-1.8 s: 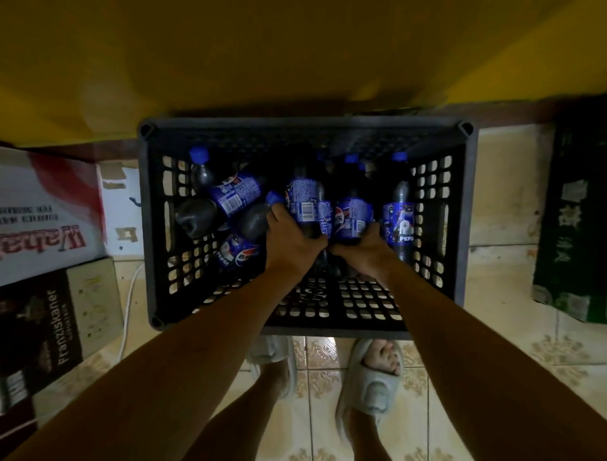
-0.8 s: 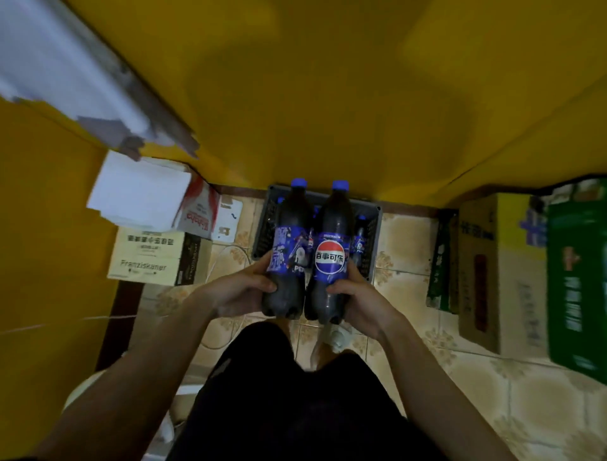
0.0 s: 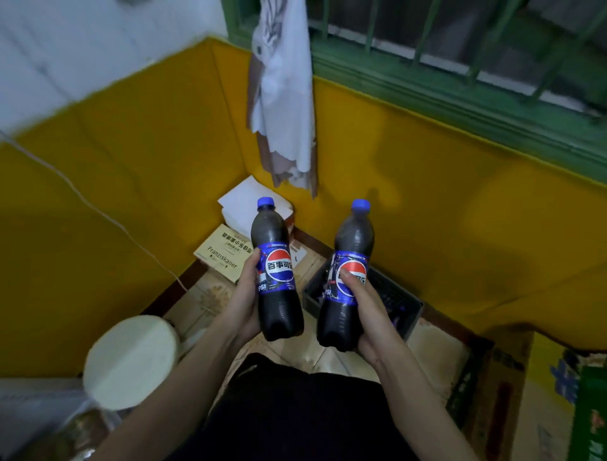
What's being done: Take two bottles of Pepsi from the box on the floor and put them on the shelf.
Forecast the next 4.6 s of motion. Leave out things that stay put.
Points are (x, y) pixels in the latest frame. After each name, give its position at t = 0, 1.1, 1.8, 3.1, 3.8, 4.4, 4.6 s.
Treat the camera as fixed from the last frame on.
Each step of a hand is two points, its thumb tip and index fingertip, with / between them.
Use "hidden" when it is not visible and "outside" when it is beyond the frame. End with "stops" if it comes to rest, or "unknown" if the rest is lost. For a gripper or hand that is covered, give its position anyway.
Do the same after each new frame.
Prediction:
Pepsi bottle with blue cap: (275, 269) outside hidden hidden hidden hidden hidden
Pepsi bottle with blue cap: (347, 277) outside hidden hidden hidden hidden hidden
left hand: (265, 250)/(290, 264) outside unknown
right hand: (335, 272)/(332, 271) outside unknown

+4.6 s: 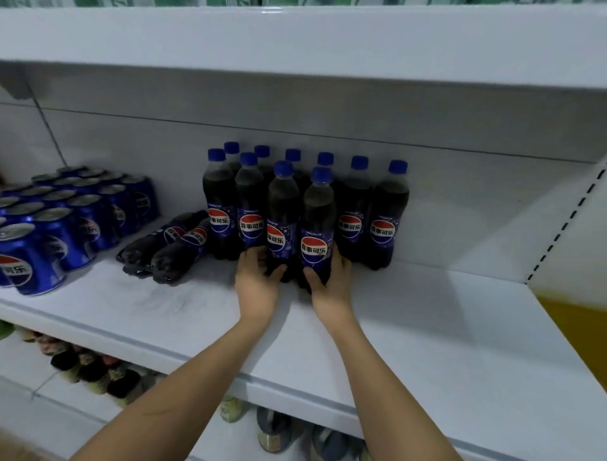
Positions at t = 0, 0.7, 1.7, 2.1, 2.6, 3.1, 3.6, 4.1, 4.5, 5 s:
left hand: (282, 270)/(270, 252) (284, 268)/(274, 243) outside/(606, 436) unknown
right hand: (305, 269)/(328, 242) (306, 254)/(328, 243) outside unknown

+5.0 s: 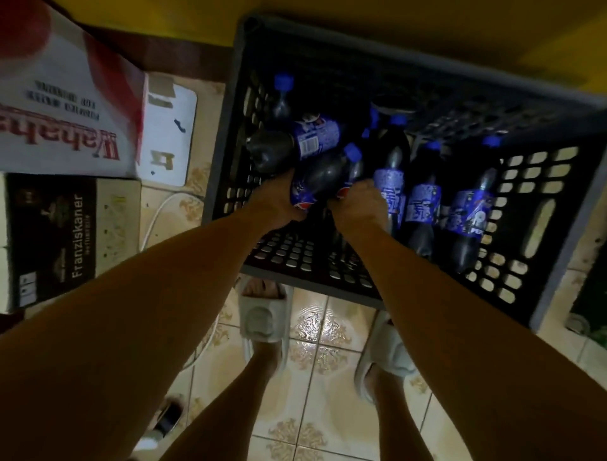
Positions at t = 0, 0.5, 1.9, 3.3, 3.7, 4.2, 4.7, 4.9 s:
Pepsi bottle with blue cap: (318, 179) (321, 192) hidden hidden hidden hidden hidden hidden
Pepsi bottle with blue cap: (347, 187) (353, 199) hidden hidden hidden hidden hidden hidden
left hand: (304, 218)/(296, 173) (303, 232)/(310, 181) unknown
right hand: (332, 197)/(362, 187) (322, 220)/(354, 204) unknown

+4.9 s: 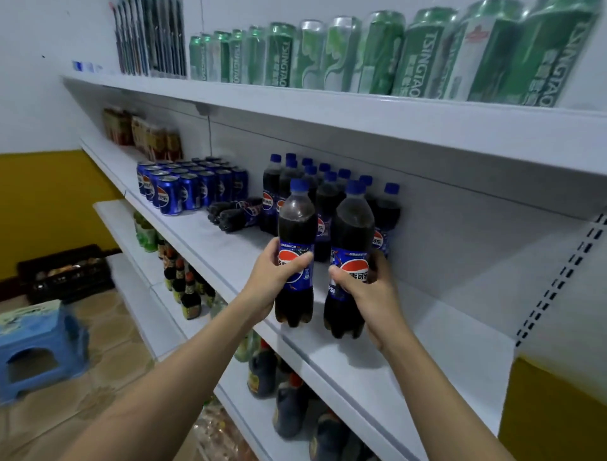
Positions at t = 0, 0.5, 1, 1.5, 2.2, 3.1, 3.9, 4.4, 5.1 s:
Pepsi bottle with blue cap: (296, 254) (328, 234) (333, 235) (339, 231) stops
Pepsi bottle with blue cap: (349, 260) (365, 248) (363, 244) (362, 241) (366, 233) stops
left hand: (311, 257)/(300, 242) (336, 248)/(330, 227) (333, 263)/(330, 237) (330, 264)/(326, 246) (328, 260)/(324, 249) outside unknown
right hand: (330, 269)/(353, 245) (350, 261)/(375, 243) (346, 269)/(371, 249) (352, 280)/(369, 267) (356, 270)/(373, 266) outside unknown

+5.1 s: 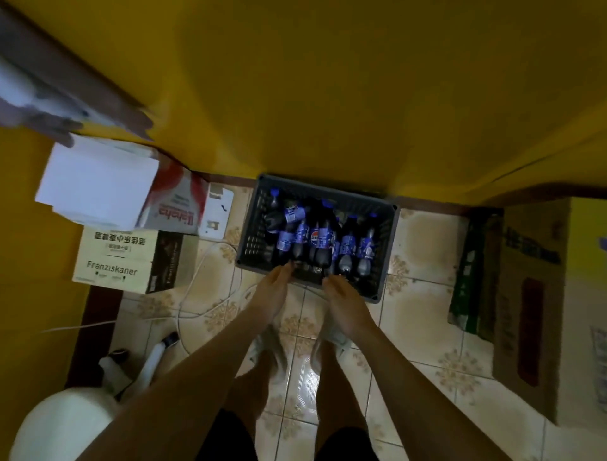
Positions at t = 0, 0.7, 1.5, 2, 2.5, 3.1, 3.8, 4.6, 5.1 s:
Pepsi bottle with blue cap: (289, 216) (289, 216) (292, 235) (213, 263) outside hidden hidden hidden hidden
Pepsi bottle with blue cap: (324, 238) (324, 238) (327, 244) (296, 286) outside hidden hidden hidden hidden
left hand: (290, 264)/(299, 272) (288, 244)/(291, 229) (296, 245)/(294, 241) (200, 267)/(222, 270) outside unknown
right hand: (323, 277)/(318, 281) (326, 257)/(332, 263) (319, 243)/(325, 254) (284, 296)/(290, 299) outside unknown

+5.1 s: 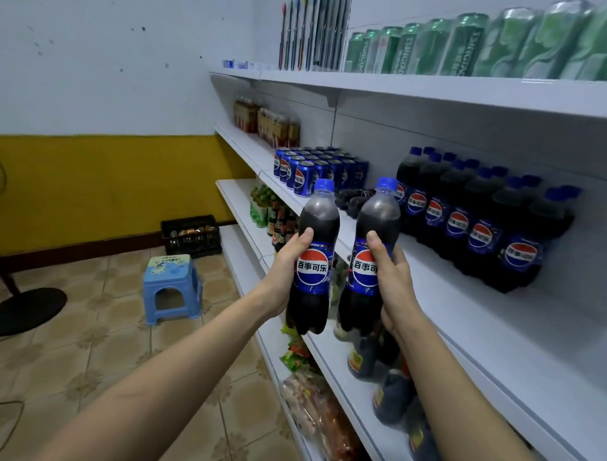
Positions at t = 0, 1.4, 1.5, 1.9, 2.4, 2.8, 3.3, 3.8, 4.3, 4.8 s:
Pepsi bottle with blue cap: (313, 259) (378, 188) (379, 190) (383, 188) (385, 184) (375, 174) hidden hidden hidden hidden
Pepsi bottle with blue cap: (370, 259) (395, 189) (396, 190) (396, 189) (398, 188) (392, 183) hidden hidden hidden hidden
left hand: (316, 230)/(325, 238) (381, 211)/(387, 185) (376, 217)/(386, 189) (379, 212)/(387, 190) (383, 211)/(389, 183) (430, 198)/(439, 182) outside unknown
right hand: (366, 236)/(366, 232) (389, 214)/(413, 203) (390, 231)/(409, 217) (393, 231)/(410, 219) (393, 229)/(412, 222) (443, 234)/(450, 226) outside unknown

